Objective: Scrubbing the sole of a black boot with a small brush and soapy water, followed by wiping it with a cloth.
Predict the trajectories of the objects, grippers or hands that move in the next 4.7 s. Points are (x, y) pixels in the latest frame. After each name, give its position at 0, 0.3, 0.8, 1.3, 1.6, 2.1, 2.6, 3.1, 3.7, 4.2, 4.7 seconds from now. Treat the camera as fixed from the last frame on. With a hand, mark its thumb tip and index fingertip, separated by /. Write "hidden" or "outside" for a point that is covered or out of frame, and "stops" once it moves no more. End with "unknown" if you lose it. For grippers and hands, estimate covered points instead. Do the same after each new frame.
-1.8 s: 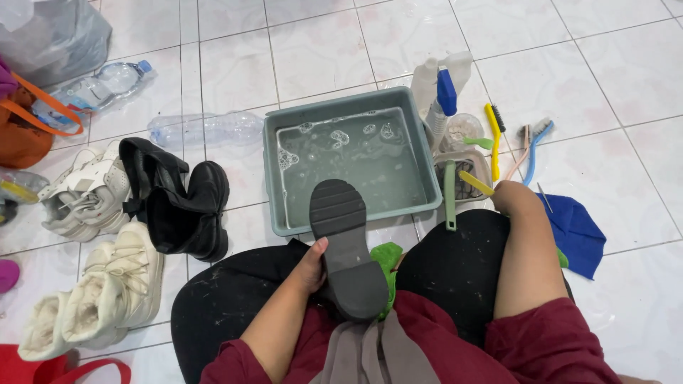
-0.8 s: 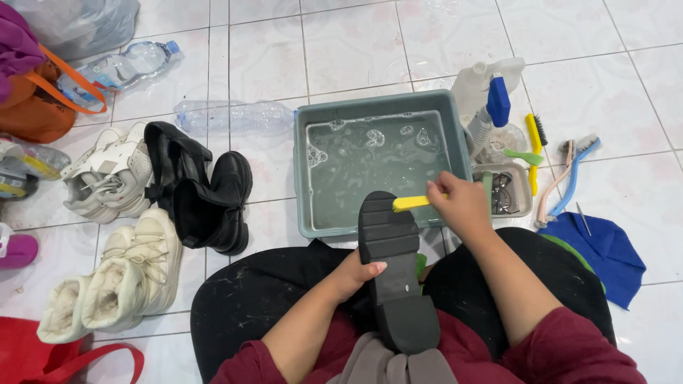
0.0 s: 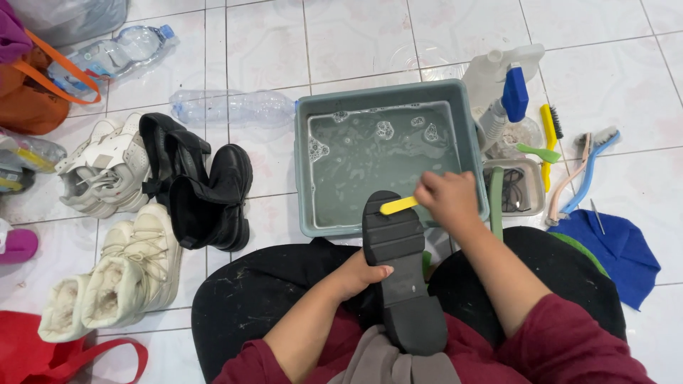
small yellow brush: (408, 203) (417, 203) (389, 209) (424, 202) (407, 207) (429, 200) (399, 208) (405, 193) (419, 190) (392, 198) (393, 195)
right hand: (418, 185)/(429, 193) (427, 185)/(438, 195) (405, 188)/(414, 201) (433, 186)/(444, 197) (417, 190)/(428, 202) (442, 187)/(450, 197) (415, 194)/(421, 207) (423, 180)/(430, 195) (431, 173)/(440, 184) (405, 186)/(415, 196) (410, 181)/(418, 196)

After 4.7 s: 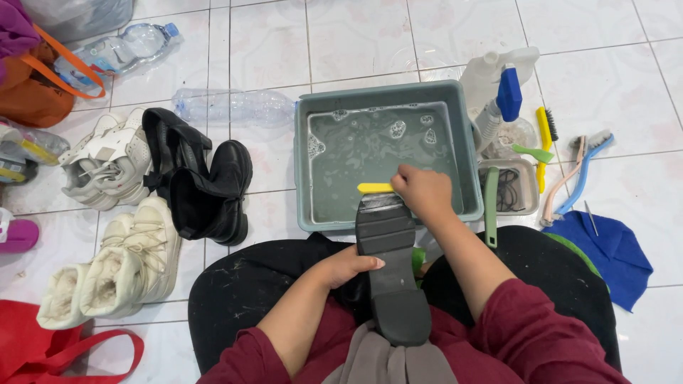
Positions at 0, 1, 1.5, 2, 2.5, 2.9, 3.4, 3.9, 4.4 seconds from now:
small yellow brush: (384, 188) (393, 188) (387, 200) (423, 190) (529, 197) (538, 187) (399, 196) (387, 197) (414, 204)
left hand: (378, 264)/(382, 250) (377, 264)/(380, 251) (377, 262)/(381, 249) (374, 259)/(378, 247) (374, 248)/(384, 235) (380, 242)/(378, 229) (372, 247)/(371, 236) (372, 251)/(373, 242) (370, 254)/(372, 243)
right hand: (403, 175)/(409, 190) (407, 178)/(419, 188) (397, 184)/(410, 195) (432, 178)/(440, 184) (550, 203)/(549, 200) (566, 193)/(566, 184) (410, 182)/(419, 198) (399, 182)/(406, 199) (419, 190)/(422, 199)

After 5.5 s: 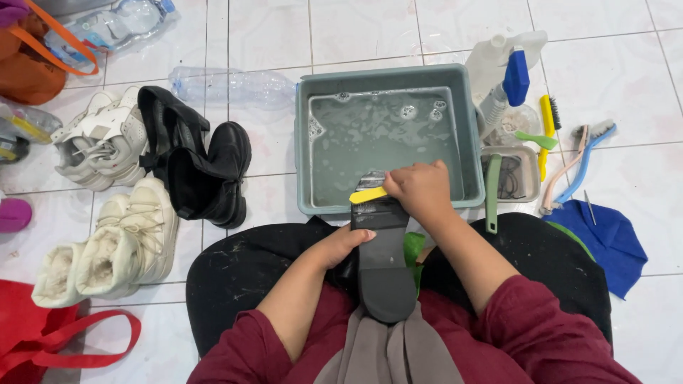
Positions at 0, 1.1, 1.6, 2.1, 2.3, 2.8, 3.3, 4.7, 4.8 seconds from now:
small yellow brush: (376, 193) (420, 193) (427, 194) (432, 195) (388, 199) (387, 202) (389, 209) (436, 194) (427, 198)
right hand: (386, 172)/(396, 188) (424, 179)/(431, 188) (427, 178)/(435, 189) (435, 176)/(448, 195) (394, 177)/(408, 191) (398, 180)/(409, 192) (403, 182)/(414, 199) (426, 173)/(432, 186) (437, 167)/(440, 179)

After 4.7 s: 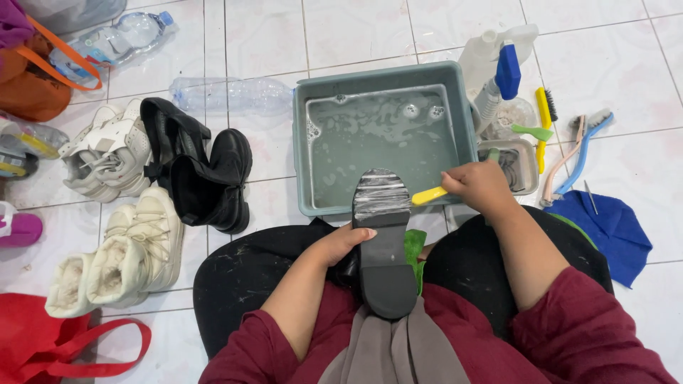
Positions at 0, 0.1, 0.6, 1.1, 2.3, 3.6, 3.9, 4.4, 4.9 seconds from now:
black ankle boot with ridged sole: (383, 244) (381, 243) (387, 244) (389, 245) (402, 241) (390, 232) stops
small yellow brush: (437, 192) (428, 196) (390, 172) (379, 196) (538, 160) (412, 200) (382, 214) (400, 216) (410, 201)
left hand: (378, 230)/(379, 220) (378, 230)/(378, 220) (379, 231)/(381, 224) (383, 235)/(382, 229) (390, 249)/(393, 225) (382, 233)/(382, 224) (382, 238)/(381, 226) stops
right hand: (426, 171)/(432, 184) (437, 165)/(440, 178) (402, 158)/(408, 171) (379, 176)/(390, 186) (562, 167)/(563, 169) (416, 177)/(426, 194) (390, 188)/(402, 203) (411, 189)/(423, 203) (415, 181)/(422, 196)

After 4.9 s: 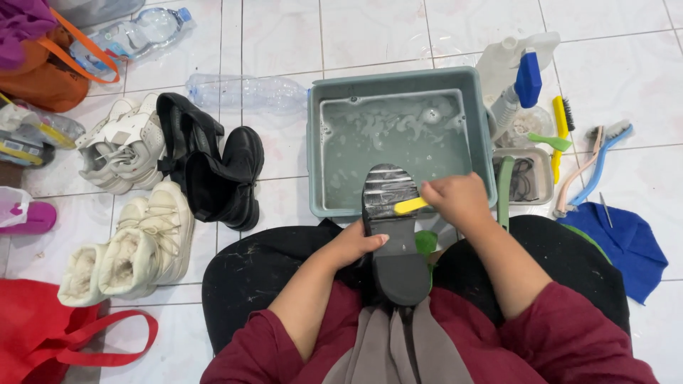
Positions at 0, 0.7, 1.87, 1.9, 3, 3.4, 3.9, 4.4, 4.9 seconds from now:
small yellow brush: (418, 203) (383, 199) (427, 198) (426, 198) (396, 199) (391, 204) (396, 199) (423, 171) (416, 173)
right hand: (424, 183)/(431, 197) (389, 176)/(399, 190) (431, 177)/(436, 191) (426, 181)/(432, 195) (403, 178)/(412, 196) (392, 180)/(405, 199) (398, 175)/(406, 191) (432, 157)/(438, 171) (427, 159)/(433, 176)

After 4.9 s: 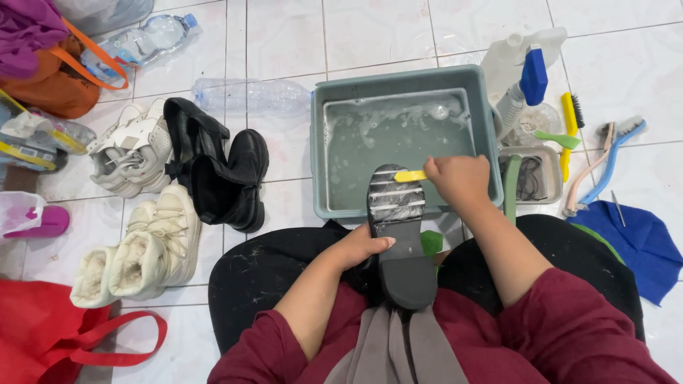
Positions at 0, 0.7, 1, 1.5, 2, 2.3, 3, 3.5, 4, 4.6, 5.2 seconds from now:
black ankle boot with ridged sole: (400, 237) (401, 234) (377, 219) (370, 196) (369, 193) (370, 192) (381, 212) stops
small yellow brush: (419, 175) (484, 152) (446, 187) (561, 163) (541, 182) (555, 173) (396, 198) (401, 198) (389, 203) (401, 214) (414, 206)
left hand: (395, 243)/(396, 226) (391, 244)/(390, 217) (378, 239)/(364, 205) (375, 211)/(354, 190) (379, 212)/(351, 186) (372, 208)/(349, 181) (386, 227)/(369, 203) (387, 229)/(371, 205) (385, 229)/(369, 203) stops
right hand: (431, 160)/(437, 178) (502, 162)/(499, 153) (464, 189)/(453, 187) (583, 176)/(576, 175) (556, 191)/(555, 194) (571, 186)/(575, 184) (404, 196)/(408, 199) (407, 198)/(412, 200) (397, 201)/(403, 203) (408, 211)/(414, 219) (421, 205)/(425, 214)

